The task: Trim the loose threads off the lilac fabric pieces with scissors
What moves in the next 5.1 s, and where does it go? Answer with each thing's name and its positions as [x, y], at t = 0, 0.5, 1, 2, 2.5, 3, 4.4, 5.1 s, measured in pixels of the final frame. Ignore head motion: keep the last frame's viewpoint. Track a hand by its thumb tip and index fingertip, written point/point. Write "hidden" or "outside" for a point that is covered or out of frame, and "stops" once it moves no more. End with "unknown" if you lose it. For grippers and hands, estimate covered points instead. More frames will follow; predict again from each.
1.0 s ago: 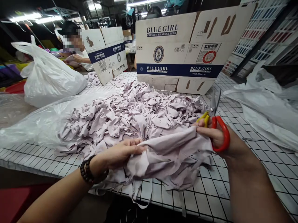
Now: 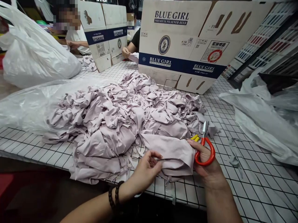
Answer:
red and yellow scissors: [203, 143] [208, 139] [204, 131] [195, 138] [174, 148] [176, 165] [173, 166] [174, 157]
lilac fabric piece: [170, 154] [173, 152] [171, 150] [165, 153] [162, 152] [161, 156] [158, 161] [161, 153]
left hand: [166, 166]/[161, 160] [156, 151]/[156, 162] [153, 156]/[165, 166] [162, 161]/[158, 168] [162, 150]/[160, 159] [159, 151]/[158, 160] [159, 151]/[156, 164] [158, 148]/[157, 159]
right hand: [187, 140]/[188, 141] [191, 136]/[193, 137] [186, 133]/[187, 133] [184, 137]/[194, 139] [158, 151]/[166, 152] [169, 170]/[179, 167] [167, 165]/[182, 173] [161, 165]/[168, 149]

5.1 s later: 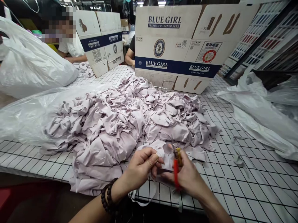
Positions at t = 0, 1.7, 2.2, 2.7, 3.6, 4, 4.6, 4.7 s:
red and yellow scissors: [176, 160] hidden [192, 141] [202, 154] [160, 184] [166, 162] [157, 145] [177, 137]
lilac fabric piece: hidden hidden [160, 141] [175, 170] [170, 164] [159, 163] [167, 174] [168, 170]
left hand: [160, 153]/[160, 164] [105, 96]/[105, 94] [160, 116]/[160, 123] [182, 147]/[176, 148] [155, 162]/[152, 170] [152, 164]/[149, 176] [160, 163]/[167, 175] [157, 156]/[160, 166]

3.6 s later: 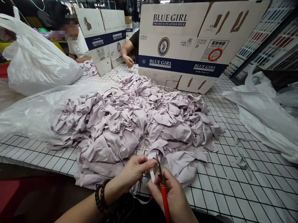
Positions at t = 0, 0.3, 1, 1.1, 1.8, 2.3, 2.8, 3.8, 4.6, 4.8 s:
red and yellow scissors: [162, 183] [168, 162] [160, 145] [180, 138] [169, 150] [170, 165] [169, 166] [170, 168] [170, 170] [177, 167]
lilac fabric piece: [172, 164] [161, 162] [169, 173] [170, 169] [157, 159] [158, 163] [155, 166] [156, 167] [156, 168] [156, 165]
left hand: [158, 161]/[154, 169] [154, 163]/[152, 174] [163, 162]/[169, 174] [160, 155]/[163, 166] [157, 150]/[159, 163] [154, 150]/[154, 164] [154, 153]/[151, 167] [154, 152]/[155, 166] [155, 155]/[153, 170] [154, 153]/[152, 168]
right hand: [149, 178]/[156, 181] [160, 162]/[165, 156] [150, 150]/[152, 141] [158, 151]/[162, 144] [155, 154]/[162, 153] [164, 170]/[172, 169] [163, 168]/[172, 169] [163, 169]/[177, 175] [165, 170]/[181, 178] [166, 166]/[180, 173]

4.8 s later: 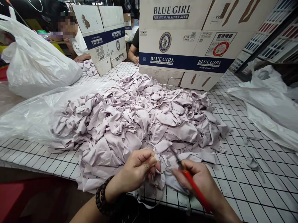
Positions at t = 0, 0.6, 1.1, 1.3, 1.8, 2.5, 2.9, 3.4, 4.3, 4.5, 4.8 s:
red and yellow scissors: [184, 171] [199, 161] [230, 127] [207, 125] [195, 127] [189, 163] [189, 159] [204, 171] [185, 174] stops
lilac fabric piece: [163, 170] [156, 157] [166, 143] [164, 148] [178, 152] [168, 162] [171, 168] [179, 172] [172, 176] stops
left hand: [160, 158]/[158, 173] [131, 137]/[130, 144] [128, 118]/[130, 119] [150, 133]/[145, 126] [177, 155]/[168, 154] [176, 160]/[184, 168] [175, 161]/[179, 171] [168, 157]/[173, 170] [168, 161]/[170, 176] [169, 161]/[169, 178] [170, 162]/[173, 178]
right hand: [172, 170]/[188, 178] [178, 163]/[186, 160] [199, 133]/[202, 135] [189, 131]/[196, 137] [178, 134]/[184, 137] [172, 162]/[174, 158] [167, 160]/[177, 159] [185, 169]/[192, 166] [182, 174]/[195, 183] [184, 175]/[195, 183] [184, 176]/[197, 186]

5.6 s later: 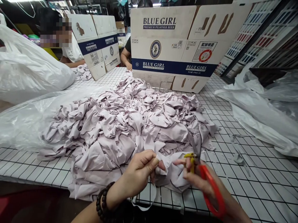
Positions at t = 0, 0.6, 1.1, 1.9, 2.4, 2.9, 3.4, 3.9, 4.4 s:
red and yellow scissors: [200, 168] [205, 152] [194, 147] [178, 140] [177, 153] [183, 161] [175, 152] [170, 129] [176, 148]
lilac fabric piece: [168, 172] [137, 155] hidden hidden hidden hidden hidden hidden hidden
lilac fabric piece: hidden hidden hidden [158, 115] [158, 128] [158, 128] [153, 129] [148, 126] [146, 136]
left hand: [162, 158]/[164, 172] [140, 123]/[144, 133] [140, 84]/[138, 86] [167, 174]/[168, 175] [161, 159]/[166, 158] [161, 151]/[168, 148] [161, 153]/[158, 157] [146, 151]/[151, 151] [152, 156]/[157, 160]
right hand: [178, 171]/[180, 167] [185, 152]/[186, 160] unknown

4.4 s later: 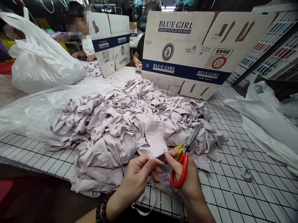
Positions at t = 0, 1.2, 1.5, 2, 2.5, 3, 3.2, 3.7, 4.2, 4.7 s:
red and yellow scissors: [183, 156] [170, 173] [170, 173] [171, 174] [172, 175] [168, 126] [151, 122] [223, 156] [228, 178] [202, 197]
lilac fabric piece: [154, 139] [153, 138] [152, 139] [154, 140] [154, 140] [154, 144] [151, 147] [170, 156] [166, 170] [166, 172]
left hand: [160, 161]/[164, 165] [156, 161]/[156, 174] [157, 163]/[155, 174] [159, 162]/[157, 174] [160, 163]/[158, 175] [162, 169]/[157, 182] [156, 170]/[152, 184] [137, 123]/[135, 131] [161, 166]/[157, 180] [171, 172]/[167, 179]
right hand: [166, 151]/[173, 157] [164, 180]/[172, 175] [164, 177]/[174, 176] [166, 174]/[179, 180] [166, 175]/[180, 184] [161, 130]/[166, 127] [154, 123]/[156, 124] [199, 158]/[212, 159] [200, 179]/[208, 182] [173, 189]/[183, 192]

